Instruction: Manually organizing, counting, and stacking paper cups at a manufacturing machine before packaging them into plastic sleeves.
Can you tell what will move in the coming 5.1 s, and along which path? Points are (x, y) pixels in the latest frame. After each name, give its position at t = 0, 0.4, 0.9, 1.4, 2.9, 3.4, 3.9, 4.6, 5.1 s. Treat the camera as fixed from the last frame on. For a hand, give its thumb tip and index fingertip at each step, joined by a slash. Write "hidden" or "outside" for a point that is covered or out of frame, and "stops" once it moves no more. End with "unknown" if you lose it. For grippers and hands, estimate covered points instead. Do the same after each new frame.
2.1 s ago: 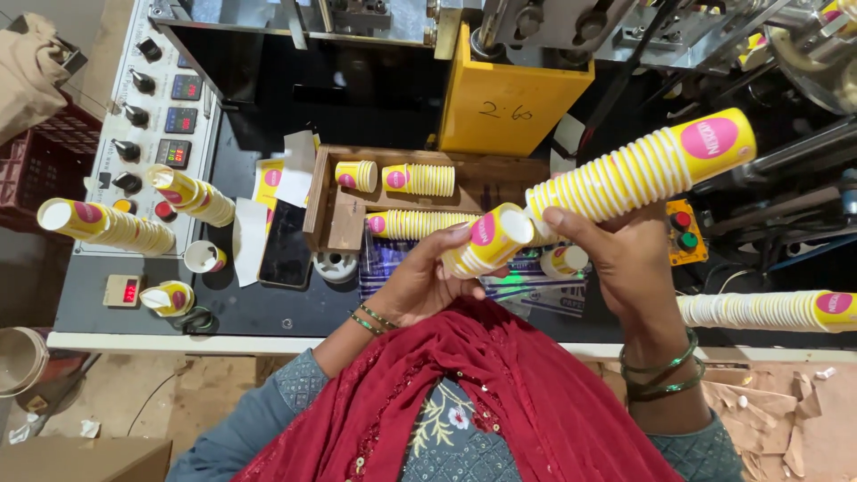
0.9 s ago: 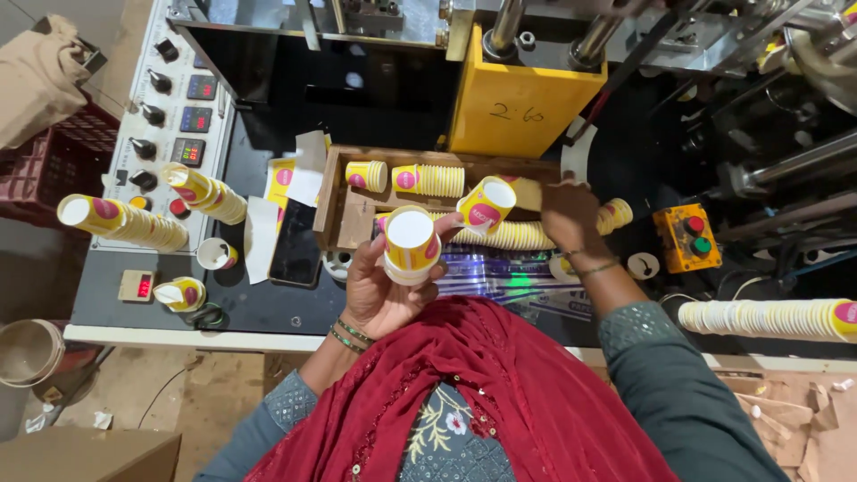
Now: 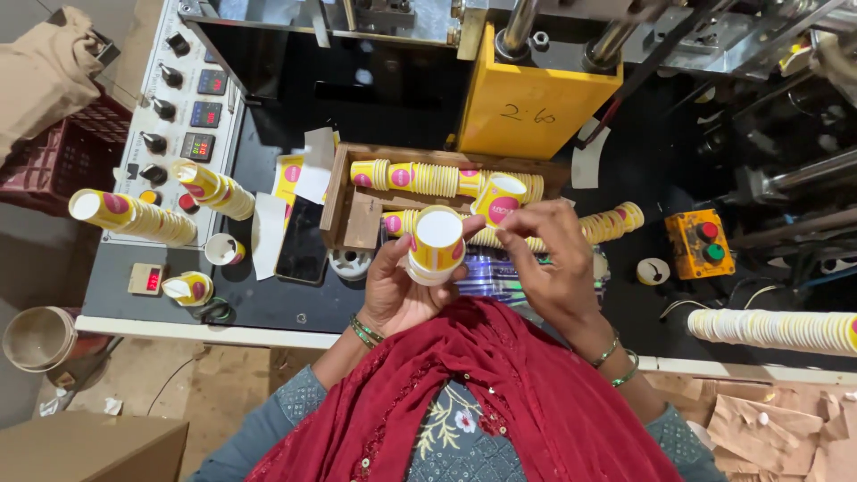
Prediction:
short stack of yellow paper cups: (437, 245) (437, 246) (472, 258) (483, 262) hidden hidden hidden hidden hidden
yellow paper cup: (499, 199) (500, 204) (517, 233) (590, 220) hidden hidden hidden hidden hidden
tall stack of yellow paper cups: hidden hidden hidden hidden outside outside hidden (472, 350) (511, 364)
left hand: (406, 232)/(466, 217) (403, 234)/(465, 215) (461, 250)/(484, 225) (451, 237)/(485, 243) (406, 264)/(399, 257) unknown
right hand: (503, 235)/(508, 223) (545, 298)/(557, 251) (518, 248)/(547, 193) (563, 230)/(608, 185) (682, 137)/(685, 141) outside outside (544, 393)/(551, 319) (571, 295)/(617, 193)

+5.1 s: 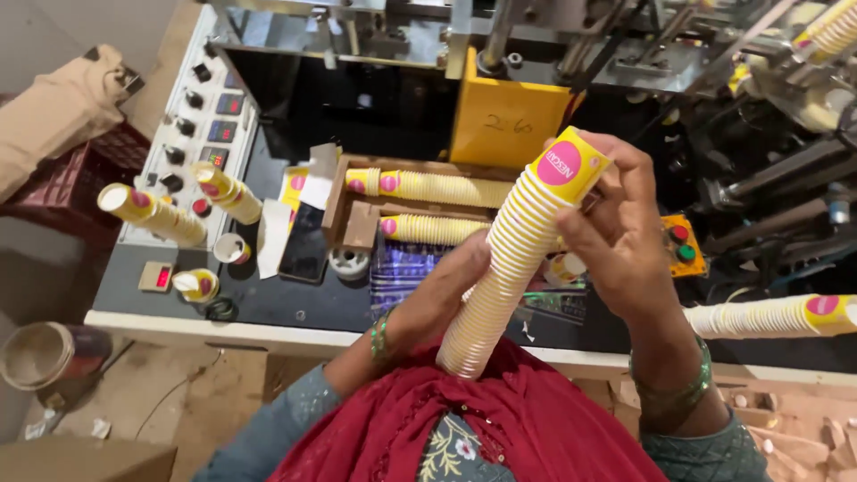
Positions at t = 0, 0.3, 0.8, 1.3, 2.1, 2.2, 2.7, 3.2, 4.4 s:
tall stack of yellow paper cups: (516, 254) (504, 279) (519, 297) (505, 311) (499, 312) (493, 314) (496, 313) (488, 332) (497, 314)
tall stack of yellow paper cups: hidden hidden hidden (638, 202) (622, 201) (615, 207) (632, 207) (580, 245) (646, 209)
left hand: (490, 258)/(525, 239) (493, 261)/(534, 230) (494, 297)/(541, 269) (496, 300)/(540, 257) (492, 300)/(540, 275) (492, 301)/(539, 274) (493, 300)/(536, 285) (496, 305)/(536, 288) (486, 311)/(524, 292)
right hand: (557, 213)/(585, 140) (579, 227)/(564, 186) (528, 309)/(571, 201) (659, 220)/(688, 132) (551, 285)/(616, 158) (579, 253)/(671, 118) (548, 294)/(646, 138) (568, 280)/(676, 145) (567, 269)/(637, 165)

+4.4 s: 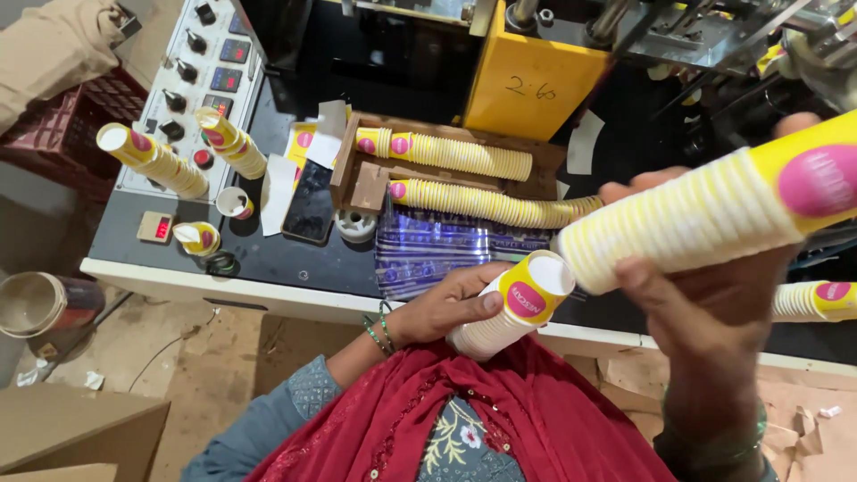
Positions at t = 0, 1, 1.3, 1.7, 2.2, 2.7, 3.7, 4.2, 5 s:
tall stack of yellow paper cups: (512, 305) (496, 304) (478, 301) (454, 263) (491, 261) (481, 259) (528, 230) (628, 207) (542, 220)
tall stack of yellow paper cups: (710, 208) (705, 158) (584, 183) (517, 180) (530, 177) stops
left hand: (498, 300)/(536, 281) (476, 305)/(510, 284) (454, 315)/(487, 282) (441, 273)/(462, 244) (481, 277)/(493, 234) (489, 278)/(495, 235) (492, 274)/(486, 223) (488, 262)/(477, 215) (490, 261)/(484, 209)
right hand: (601, 266)/(694, 154) (636, 223)/(693, 140) (607, 221)/(605, 178) (549, 199)/(538, 157) (556, 235)/(607, 156) (537, 247)/(599, 176) (531, 236)/(630, 167) (575, 217)/(703, 171) (540, 228)/(669, 176)

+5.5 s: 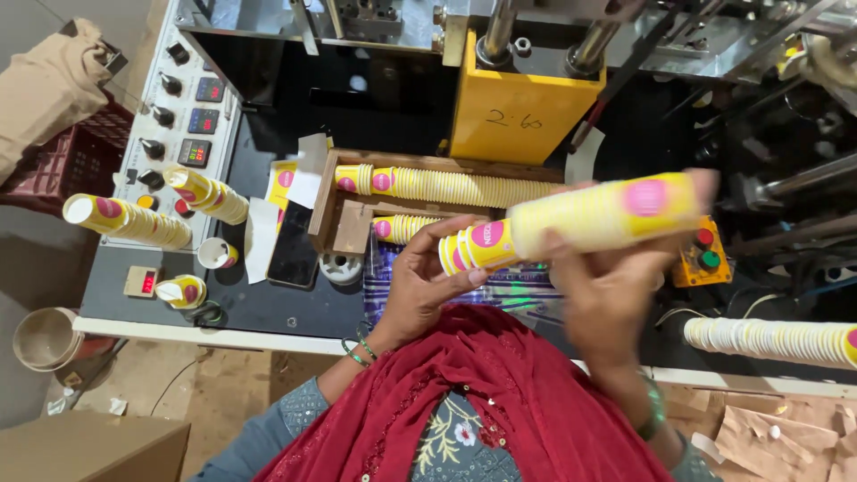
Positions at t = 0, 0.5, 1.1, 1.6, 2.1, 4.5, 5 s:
tall stack of yellow paper cups: (603, 217) (655, 217) (569, 231) (599, 247) (763, 285) (488, 185) (488, 185)
left hand: (481, 277)/(471, 221) (483, 278)/(475, 218) (503, 258)/(499, 222) (526, 275)/(536, 228) (523, 276)/(514, 240) unknown
right hand: (550, 239)/(689, 184) (568, 231)/(690, 186) (546, 266)/(682, 202) (598, 291)/(756, 258) (688, 288)/(825, 282) unknown

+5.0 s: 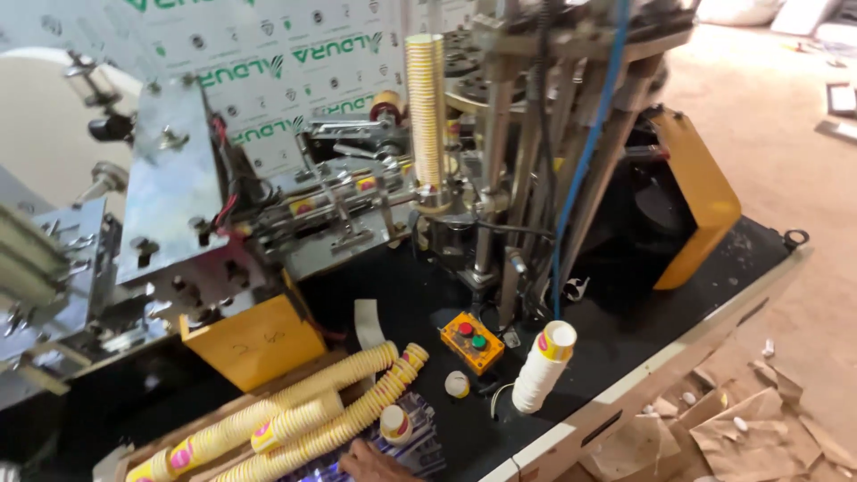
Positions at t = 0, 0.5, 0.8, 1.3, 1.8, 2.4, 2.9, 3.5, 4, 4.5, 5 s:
clear purple-printed plastic sleeve: hidden hidden hidden outside outside (338, 476) outside outside outside outside outside
right hand: (350, 477)/(348, 465) (351, 481)/(351, 472) (348, 476)/(345, 453) (355, 472)/(350, 451) (336, 428)/(331, 421) (420, 397)/(428, 400) (286, 471)/(280, 448) (263, 475)/(271, 456) outside/(282, 481) (296, 468)/(303, 466) (279, 462)/(286, 458)

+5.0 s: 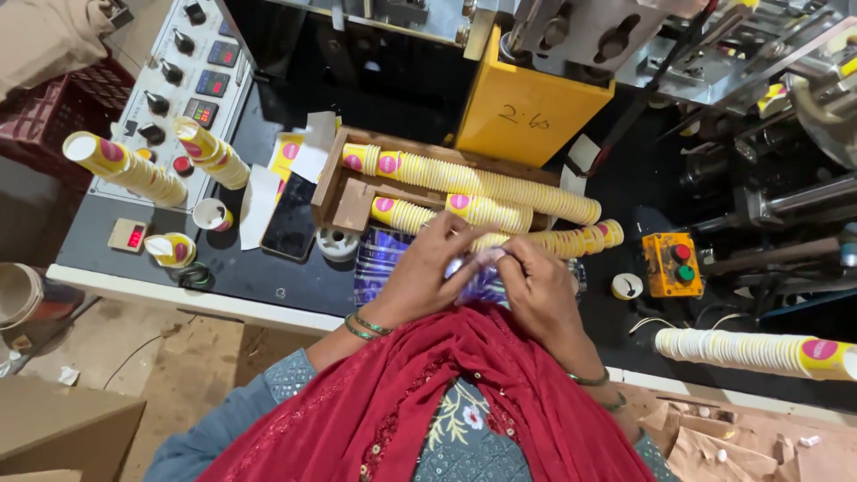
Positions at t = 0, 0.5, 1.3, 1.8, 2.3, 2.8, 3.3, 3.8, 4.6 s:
long row of nested yellow cups: (473, 181) (473, 181) (466, 196) (466, 196) (457, 201) (460, 198) (457, 197) (461, 197) (441, 206)
clear purple-printed plastic sleeve: (482, 272) (478, 260) (466, 265) (470, 252) (451, 291) (469, 285) (482, 291) (478, 288) (422, 255)
left hand: (478, 260)/(487, 233) (465, 231)/(461, 233) (425, 218)/(423, 219) (407, 199)/(411, 201) (431, 273)/(423, 271) (446, 249)/(440, 249) (485, 251)/(478, 253) (484, 250)/(478, 245) (367, 198)/(365, 185)
right hand: (502, 256)/(504, 254) (466, 281)/(480, 285) (584, 221)/(597, 201) (573, 219)/(580, 203) (560, 229)/(572, 212) (509, 239)/(506, 228) (505, 228)/(509, 195) (500, 227)/(506, 192) (500, 232)/(508, 223)

